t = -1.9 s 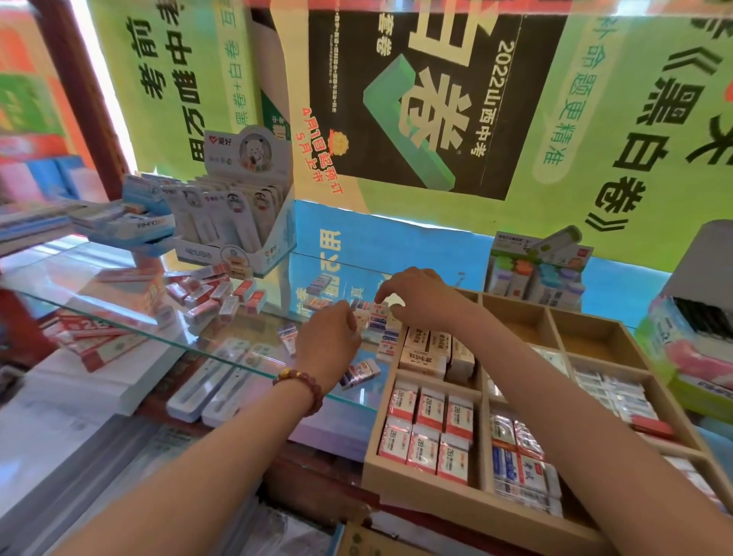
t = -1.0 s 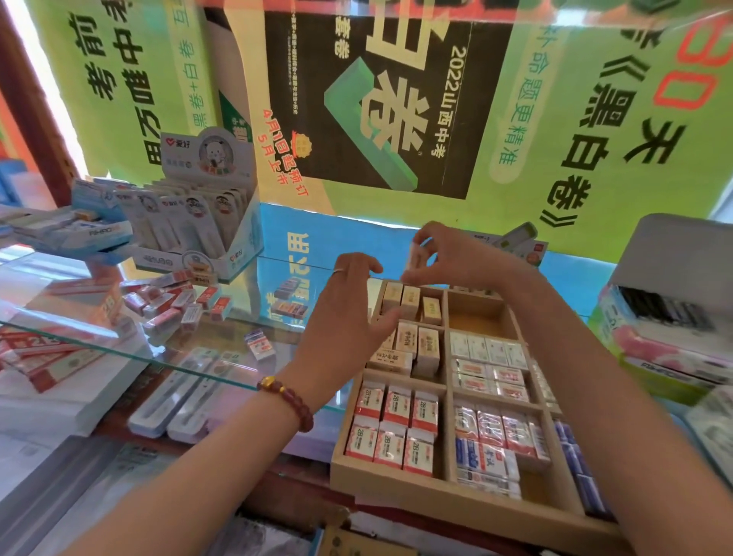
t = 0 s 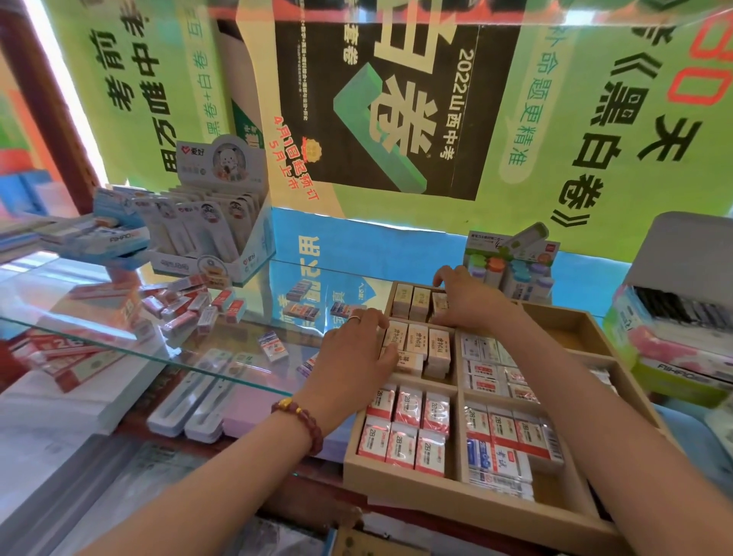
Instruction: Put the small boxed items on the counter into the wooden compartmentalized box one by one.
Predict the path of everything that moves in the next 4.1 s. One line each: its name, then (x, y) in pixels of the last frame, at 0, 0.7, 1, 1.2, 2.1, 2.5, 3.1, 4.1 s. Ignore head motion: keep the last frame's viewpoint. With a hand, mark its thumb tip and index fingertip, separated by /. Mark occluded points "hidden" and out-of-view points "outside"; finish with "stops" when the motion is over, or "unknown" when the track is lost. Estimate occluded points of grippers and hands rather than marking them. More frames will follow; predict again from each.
blue and white eraser: (273, 347) (273, 347) (273, 347) (273, 347) (275, 347) (282, 356) (282, 359) (407, 301)
blue and white eraser: hidden hidden hidden (319, 362) (311, 347) (275, 354) (277, 358) (408, 299)
blue and white eraser: (343, 375) (343, 375) (343, 375) (343, 375) (343, 375) (343, 375) (319, 354) (413, 305)
left hand: (395, 338)/(389, 320) (393, 335)/(390, 326) (340, 328)/(339, 319) (279, 352)/(267, 329) (285, 352)/(272, 325) (293, 359)/(272, 340) (290, 363)/(273, 355) (337, 324)/(332, 311)
right hand: (427, 320)/(436, 287) (433, 313)/(443, 268) (393, 278)/(394, 270) (332, 299)/(332, 293) (316, 349)/(314, 333) (345, 373)/(322, 356) (313, 366)/(316, 350) (413, 313)/(416, 297)

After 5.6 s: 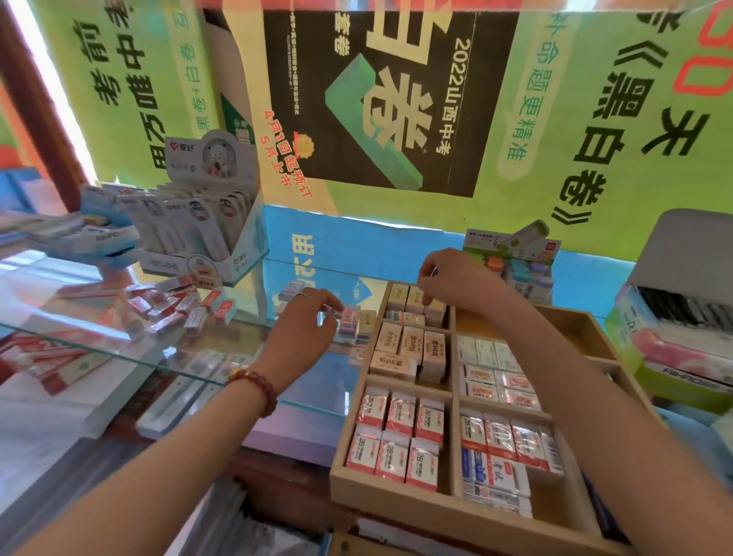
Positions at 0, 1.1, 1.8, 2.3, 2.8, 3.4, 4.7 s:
blue and white eraser: (348, 322) (362, 287) (327, 342) (316, 343) (317, 341) (320, 345) (327, 343)
blue and white eraser: hidden hidden hidden (329, 312) (323, 307) (314, 298) (313, 328)
blue and white eraser: (289, 313) (289, 313) (289, 313) (289, 313) (289, 313) (294, 318) (307, 332)
left hand: (329, 316)/(342, 314) (356, 367)/(365, 336) (337, 365)/(326, 320) (318, 347)/(313, 336) (319, 347)/(316, 332) (291, 328)/(300, 310) (320, 338)/(315, 321)
right hand: (423, 278)/(418, 281) (365, 267)/(365, 266) (331, 318)/(336, 318) (332, 310)/(342, 303) (319, 306)/(324, 302) (300, 304)/(317, 308) (325, 338)/(325, 311)

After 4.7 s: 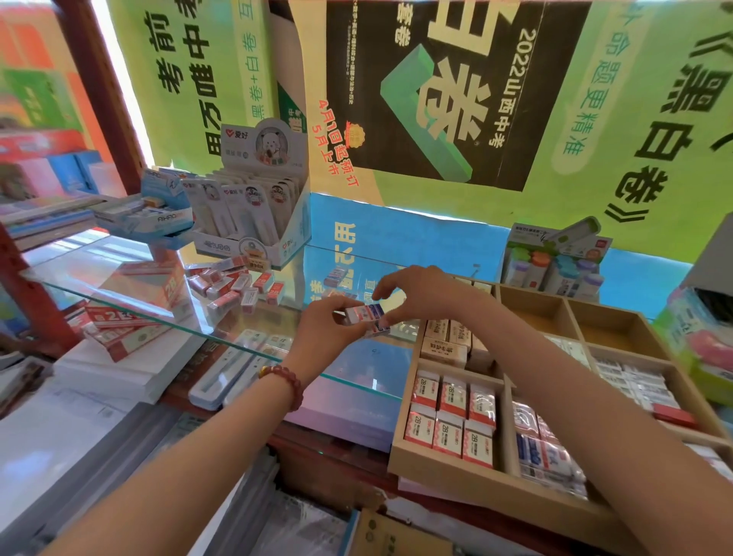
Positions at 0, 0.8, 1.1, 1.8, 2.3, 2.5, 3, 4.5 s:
blue and white eraser: (377, 327) (368, 323) (396, 283) (516, 306) (516, 306) (511, 304) (521, 312) (521, 312)
blue and white eraser: (365, 312) (367, 318) (395, 278) (516, 302) (516, 303) (511, 300) (521, 304) (521, 304)
blue and white eraser: (356, 315) (360, 321) (391, 282) (514, 305) (516, 305) (511, 303) (525, 307) hidden
blue and white eraser: hidden hidden hidden (352, 296) (352, 296) (352, 296) hidden (292, 318)
blue and white eraser: (334, 277) (334, 277) (334, 277) (334, 277) (334, 277) (334, 277) (334, 277) (339, 307)
left hand: (370, 322)/(365, 305) (372, 334)/(360, 305) (394, 293)/(376, 258) (463, 316)/(464, 301) (464, 315)/(462, 311) (462, 315)/(462, 311) (392, 302)/(394, 305) (301, 321)/(290, 307)
right hand: (376, 322)/(375, 297) (363, 334)/(358, 309) (395, 293)/(392, 272) (516, 302)/(520, 303) (528, 302)/(537, 294) (514, 303)/(532, 289) (478, 245)/(495, 268) (346, 300)/(338, 297)

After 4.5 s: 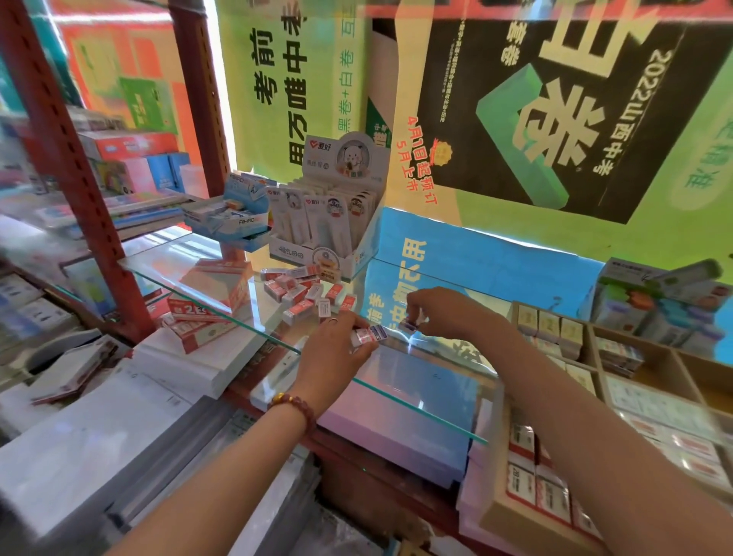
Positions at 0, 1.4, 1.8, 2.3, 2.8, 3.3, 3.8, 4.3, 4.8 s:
blue and white eraser: (369, 336) (365, 346) (384, 343) (388, 337) (505, 320) (636, 322) (640, 334) (602, 316) (598, 314)
blue and white eraser: (409, 327) (378, 347) (388, 347) (393, 340) hidden hidden hidden hidden hidden
small beige boxed eraser: hidden hidden hidden hidden (520, 318) (643, 325) (691, 319) (602, 347) (619, 354)
left hand: (376, 339)/(366, 323) (387, 356)/(386, 319) (387, 352)/(383, 334) (390, 348)/(383, 325) (511, 336)/(506, 306) (642, 341)/(641, 313) (622, 344)/(632, 321) (593, 326)/(596, 310) (594, 323)/(588, 305)
right hand: (419, 322)/(411, 317) (380, 349)/(369, 342) (477, 336)/(480, 314) (422, 309)/(436, 318) (516, 307)/(524, 309) (666, 318)/(662, 325) (704, 308)/(709, 315) (632, 344)/(628, 343) (625, 372)/(635, 364)

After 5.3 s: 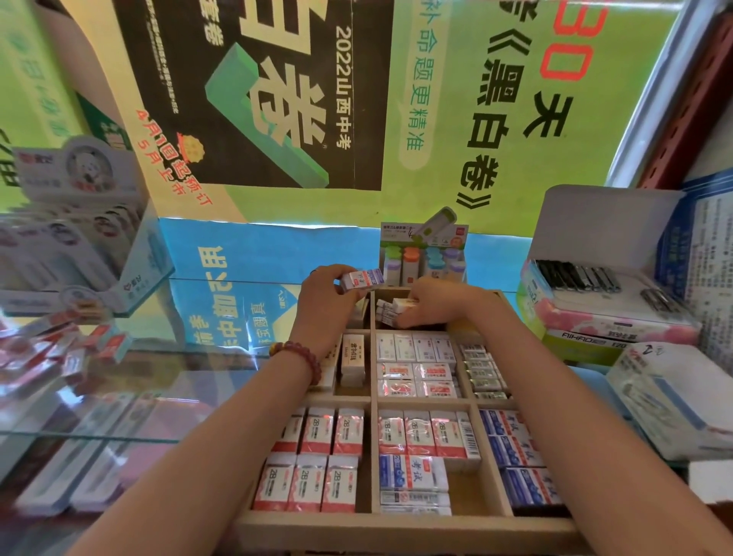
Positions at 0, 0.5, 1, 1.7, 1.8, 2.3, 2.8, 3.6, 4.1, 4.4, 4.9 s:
blue and white eraser: (362, 279) (360, 278) (358, 277) (355, 278) (356, 277) (356, 277) (366, 278) (382, 307) (398, 309) stops
small beige boxed eraser: (402, 306) (398, 305) (391, 308) (401, 306) (400, 305) (414, 297) (409, 276) (407, 308) (426, 280) (430, 286) (431, 289)
left hand: (365, 287)/(360, 273) (364, 284)/(359, 271) (361, 285)/(353, 269) (358, 284)/(350, 268) (359, 284)/(352, 269) (359, 285)/(352, 269) (369, 286)/(362, 270) (390, 311)/(396, 300) (394, 309)/(397, 298) (399, 309)/(407, 307) (398, 314)/(402, 298)
right hand: (391, 321)/(409, 318) (385, 320)/(408, 300) (387, 307)/(392, 288) (398, 313)/(389, 291) (401, 306)/(392, 289) (402, 306)/(421, 288) (392, 283)/(414, 280) (406, 320)/(410, 315) (411, 282)/(428, 281) (423, 295)/(424, 277) (430, 291)/(430, 282)

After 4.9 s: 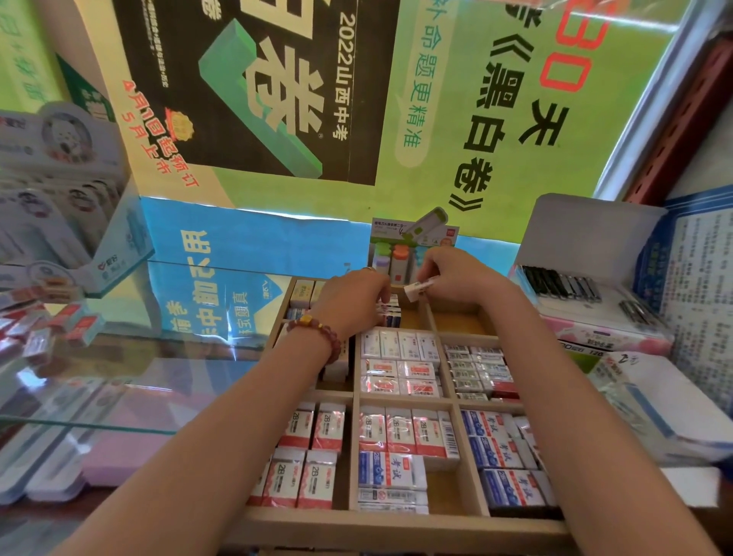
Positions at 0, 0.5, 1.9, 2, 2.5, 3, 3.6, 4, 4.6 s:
small beige boxed eraser: (419, 288) (398, 286) hidden hidden hidden hidden hidden hidden hidden
pile of red and white erasers: (40, 327) (40, 327) (40, 327) (46, 326) (75, 325) (69, 324) (179, 335) (200, 346) (167, 354)
red and white eraser: hidden hidden hidden hidden hidden hidden hidden (280, 243) (421, 284)
left hand: (385, 311)/(390, 295) (390, 310)/(392, 298) (111, 317)/(116, 313) (62, 320)/(44, 305) outside (23, 325)/(9, 306) (167, 339)/(147, 321) (207, 332)/(192, 323) (323, 332)/(317, 316)
right hand: (418, 290)/(419, 281) (394, 293)/(406, 295) (218, 310)/(210, 294) (168, 323)/(157, 308) (90, 316)/(33, 286) (77, 321)/(60, 300) (197, 320)/(195, 306) (279, 235)/(292, 261) (416, 294)/(422, 298)

